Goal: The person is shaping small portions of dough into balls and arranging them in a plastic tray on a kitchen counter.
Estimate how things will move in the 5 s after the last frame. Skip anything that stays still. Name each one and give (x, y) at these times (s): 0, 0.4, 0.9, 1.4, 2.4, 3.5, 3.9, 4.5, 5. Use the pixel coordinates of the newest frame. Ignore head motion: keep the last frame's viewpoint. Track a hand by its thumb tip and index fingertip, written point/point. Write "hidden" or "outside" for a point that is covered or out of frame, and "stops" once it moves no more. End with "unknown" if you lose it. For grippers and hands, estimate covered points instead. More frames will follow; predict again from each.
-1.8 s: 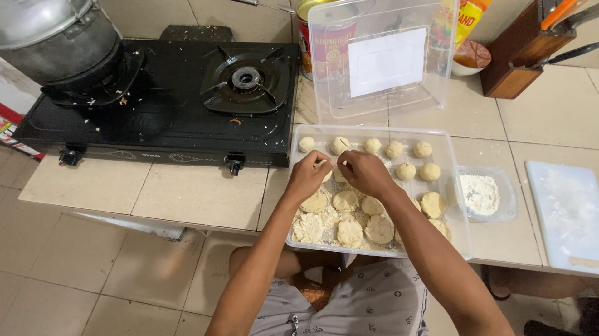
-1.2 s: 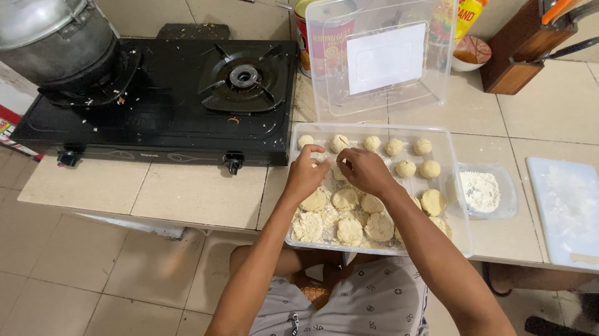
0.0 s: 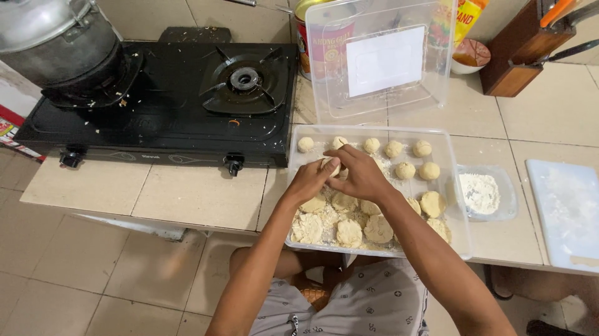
pale yellow dough portion: (330, 166) (331, 168) (333, 167) (339, 165) (342, 162) (349, 160) (342, 160) stops
right hand: (324, 179)/(325, 154) (328, 180)/(337, 165) (328, 177)/(338, 168) (329, 172)/(338, 161) (339, 163)/(336, 155) (343, 162)/(340, 156) (338, 169)/(335, 153) (338, 161)/(339, 157) (334, 168)/(337, 157)

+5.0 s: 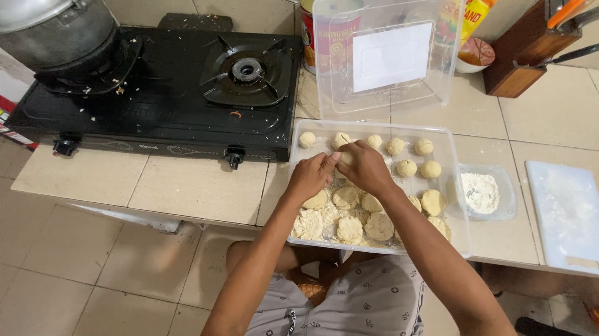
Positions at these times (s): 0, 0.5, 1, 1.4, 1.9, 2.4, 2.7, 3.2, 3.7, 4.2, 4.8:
pale yellow dough portion: (345, 158) (354, 154) (347, 155) (352, 156) (350, 155) (351, 157) (352, 157) (349, 157) (357, 152) (355, 156) (350, 156)
right hand: (336, 164)/(340, 153) (346, 155)/(345, 148) (339, 163)/(344, 146) (339, 158)/(341, 147) (341, 166)/(343, 143) (339, 161)/(338, 146) (346, 159)/(345, 148) (337, 163)/(341, 152) (347, 155)/(347, 141) (341, 154)/(344, 143) (341, 158)/(340, 147)

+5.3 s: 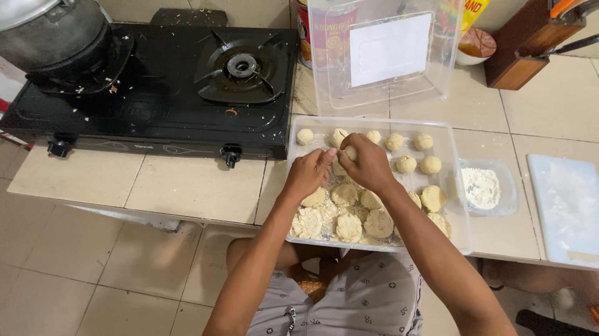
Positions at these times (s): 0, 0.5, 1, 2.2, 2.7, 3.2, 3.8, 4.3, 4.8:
right hand: (338, 155)/(342, 147) (340, 155)/(342, 144) (342, 158)/(343, 148) (338, 160)/(336, 147) (340, 159)/(344, 137) (340, 158)/(342, 137) (337, 167)/(341, 154) (342, 164)/(342, 152) (334, 165)/(343, 153)

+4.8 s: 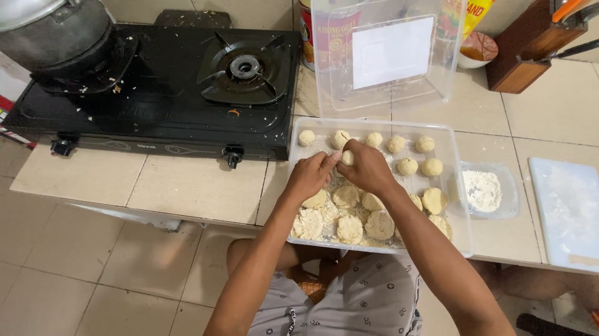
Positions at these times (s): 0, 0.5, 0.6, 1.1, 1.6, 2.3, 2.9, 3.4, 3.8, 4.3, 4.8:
right hand: (335, 166)/(344, 154) (336, 169)/(340, 153) (335, 170)/(341, 155) (339, 168)/(343, 153) (342, 161)/(348, 156) (339, 159)/(338, 145) (339, 158)/(344, 149) (344, 159)/(346, 151) (338, 165)/(341, 152) (343, 155)/(347, 150) (337, 161)/(344, 157)

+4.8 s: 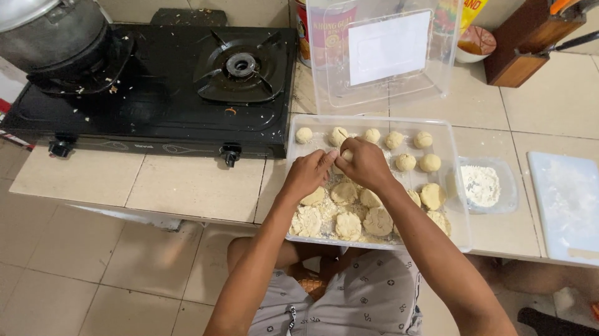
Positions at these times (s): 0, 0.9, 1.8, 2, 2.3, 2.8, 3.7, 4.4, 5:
pale yellow dough portion: (347, 156) (350, 152) (351, 151) (348, 150) (344, 154) (345, 156) (354, 145) (337, 159) (348, 169)
left hand: (337, 153)/(330, 170) (336, 153)/(330, 171) (336, 153)/(331, 171) (336, 154)/(330, 170) (336, 154)/(330, 171) (336, 154)/(330, 171) (334, 154)/(329, 170) (343, 171)/(330, 160) (350, 186)/(335, 176)
right hand: (335, 159)/(342, 154) (339, 157)/(343, 149) (341, 157)/(346, 148) (339, 159)/(344, 144) (333, 158)/(337, 148) (335, 162)/(335, 151) (352, 152)/(347, 140) (329, 151)/(330, 142) (340, 178)/(348, 183)

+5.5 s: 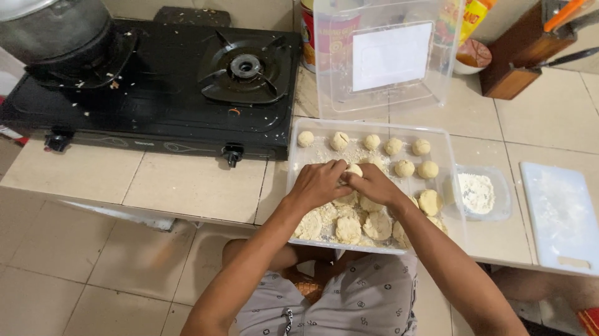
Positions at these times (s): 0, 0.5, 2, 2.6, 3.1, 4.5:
pale yellow dough portion: (353, 172) (345, 180) (350, 174) (350, 175) (345, 173) (327, 155)
left hand: (356, 191)/(340, 175) (358, 191)/(342, 172) (351, 189)/(339, 174) (354, 195)/(353, 169) (351, 187)/(337, 177) (330, 139)/(332, 147)
right hand: (347, 177)/(354, 186) (344, 168)/(346, 185) (339, 182)/(352, 195) (340, 184)/(354, 195) (340, 180)/(348, 191) (346, 161)/(353, 171)

